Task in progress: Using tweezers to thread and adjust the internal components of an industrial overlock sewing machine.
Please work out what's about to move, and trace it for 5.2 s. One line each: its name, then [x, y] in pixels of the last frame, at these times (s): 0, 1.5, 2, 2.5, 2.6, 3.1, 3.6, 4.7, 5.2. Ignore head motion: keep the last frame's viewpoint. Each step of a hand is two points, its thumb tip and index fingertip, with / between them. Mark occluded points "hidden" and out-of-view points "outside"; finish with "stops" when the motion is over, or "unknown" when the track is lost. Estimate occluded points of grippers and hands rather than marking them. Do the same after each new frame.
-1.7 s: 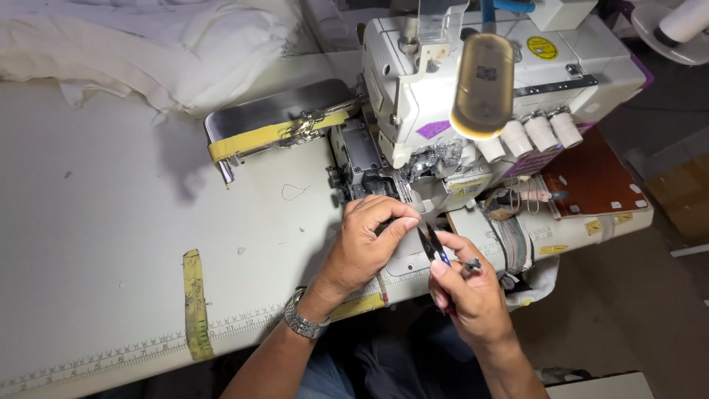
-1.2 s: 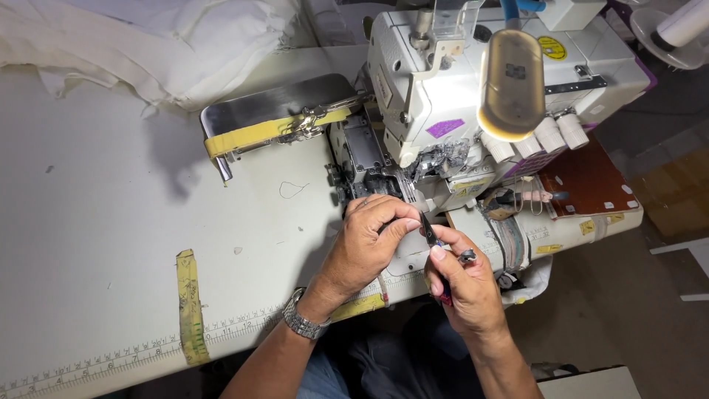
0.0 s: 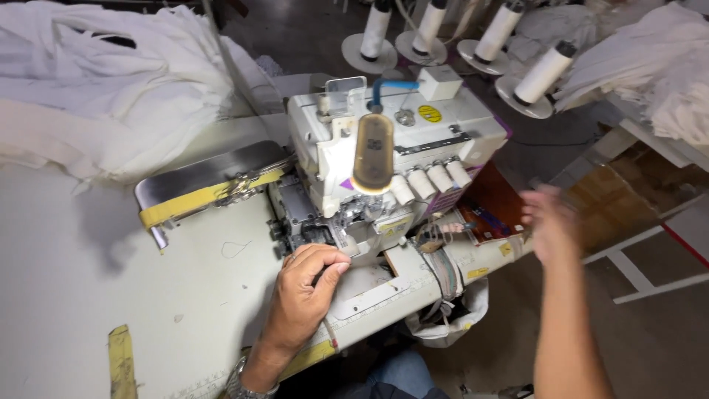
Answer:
metal tweezers: [551, 197] [371, 298] [369, 297] [373, 300] [403, 278] [373, 258] [372, 251] stops
left hand: [342, 263]/[348, 263] [328, 258]/[336, 257] [332, 258]/[340, 254] [331, 258]/[339, 248] [321, 262]/[319, 240] [316, 221]/[331, 221] stops
right hand: [535, 195]/[534, 193] [359, 288]/[356, 266] [355, 285]/[353, 268] [356, 280]/[350, 270] [389, 261]/[385, 249] [356, 245]/[354, 239] [355, 239]/[355, 233] stops

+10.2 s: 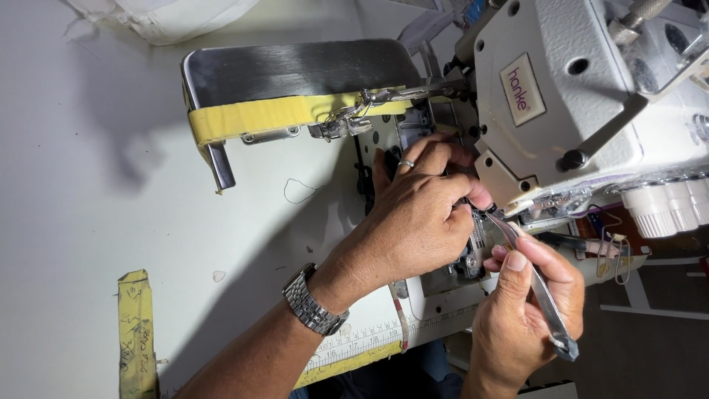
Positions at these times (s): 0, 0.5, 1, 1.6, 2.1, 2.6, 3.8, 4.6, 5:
left hand: [456, 206]/[477, 214] [456, 204]/[475, 208] [458, 203]/[477, 212] [474, 199]/[471, 212] [479, 199]/[468, 210] [479, 196]/[459, 210] [479, 205]/[464, 218] [466, 197]/[473, 205] [455, 200]/[480, 211]

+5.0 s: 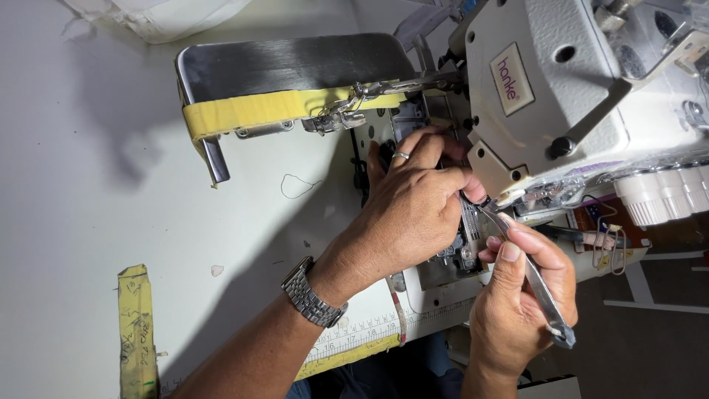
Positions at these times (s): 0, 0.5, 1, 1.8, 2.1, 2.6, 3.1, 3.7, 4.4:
left hand: [449, 193]/[475, 203] [447, 194]/[471, 205] [444, 195]/[471, 205] [451, 196]/[468, 205] [451, 196]/[469, 205] [450, 196]/[470, 205] [447, 191]/[470, 203] [481, 192]/[468, 197] [446, 179]/[447, 178]

